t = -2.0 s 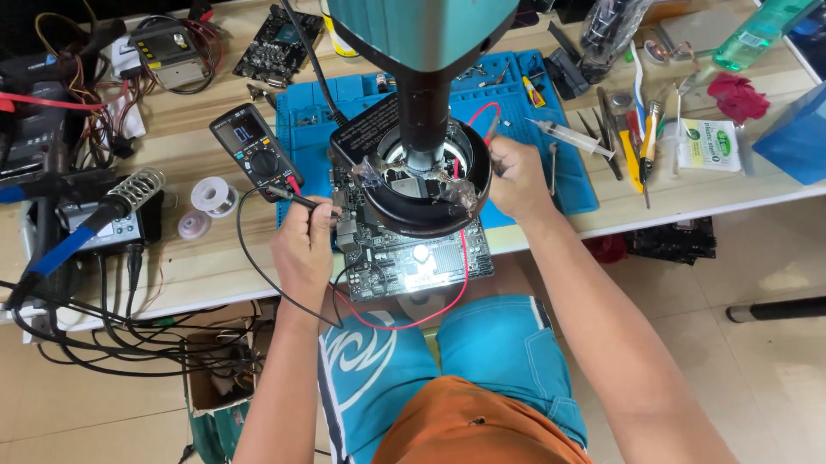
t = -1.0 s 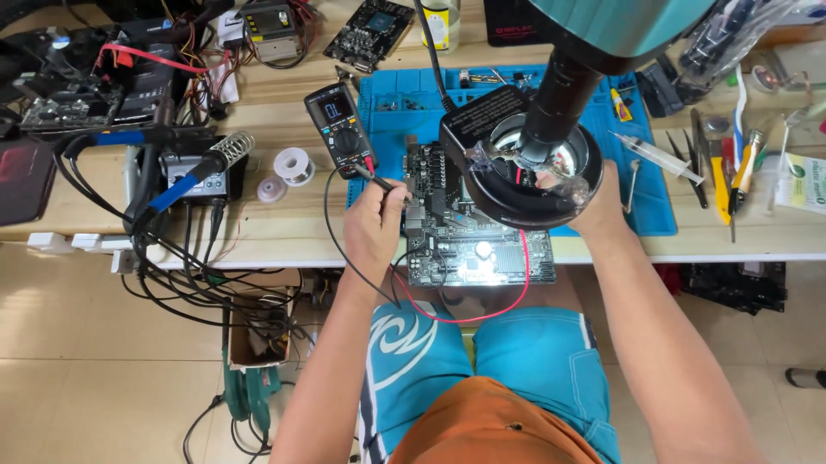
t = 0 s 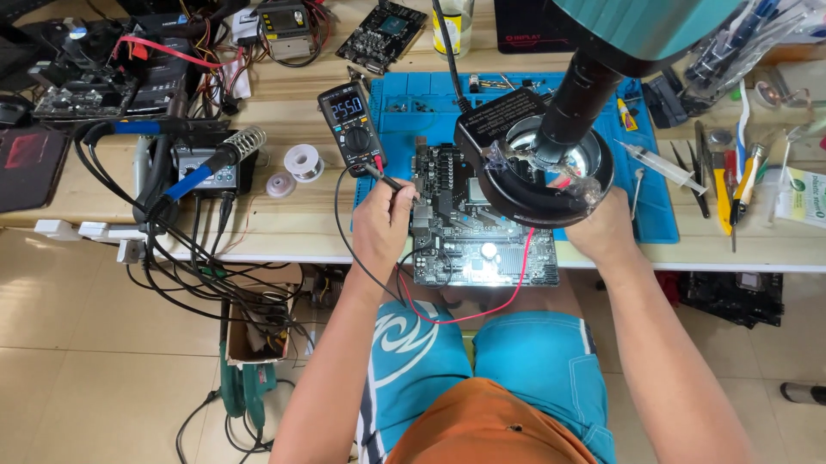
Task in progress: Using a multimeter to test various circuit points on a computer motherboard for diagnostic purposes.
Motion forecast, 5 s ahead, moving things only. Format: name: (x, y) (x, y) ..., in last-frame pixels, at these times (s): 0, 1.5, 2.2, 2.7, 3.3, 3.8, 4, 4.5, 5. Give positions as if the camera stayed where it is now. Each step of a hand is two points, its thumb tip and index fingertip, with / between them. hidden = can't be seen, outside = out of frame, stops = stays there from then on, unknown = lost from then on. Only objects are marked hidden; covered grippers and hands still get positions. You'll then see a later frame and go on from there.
red multimeter probe: (559, 183) (560, 182) (606, 156) (603, 169) (598, 173) (592, 167) (551, 194) (527, 183) (516, 175)
right hand: (546, 196)/(555, 199) (542, 193)/(551, 194) (556, 188)/(565, 188) (565, 181)/(562, 182) (576, 180)/(567, 175) (551, 191)/(566, 182) (534, 188)/(547, 177) (523, 175)/(534, 167) (525, 189)/(534, 183)

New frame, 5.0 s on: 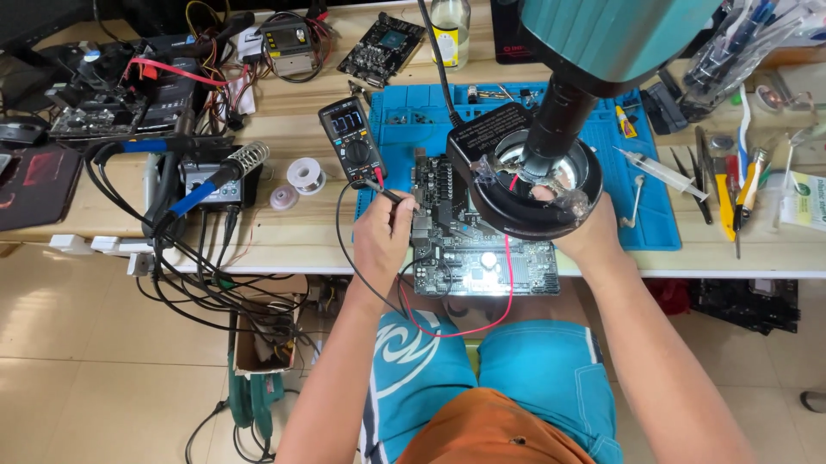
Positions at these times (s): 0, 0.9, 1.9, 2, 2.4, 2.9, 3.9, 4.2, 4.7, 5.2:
red multimeter probe: (514, 183) (514, 183) (585, 165) (585, 164) (577, 169) (543, 184) (534, 189) (533, 189) (533, 188) (552, 185)
right hand: (523, 196)/(532, 190) (528, 192)/(534, 192) (554, 181)/(554, 189) (558, 177)/(554, 188) (563, 177)/(556, 187) (539, 187)/(554, 181) (531, 188)/(548, 195) (529, 191)/(545, 195) (524, 192)/(541, 190) (537, 190)/(552, 187)

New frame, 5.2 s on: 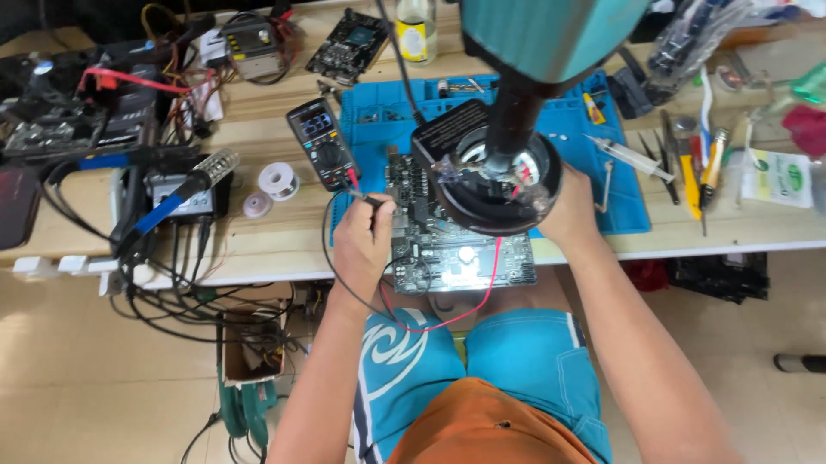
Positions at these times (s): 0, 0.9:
red multimeter probe: (524, 171) (556, 157)
right hand: (509, 177)/(523, 173) (544, 162)/(536, 156)

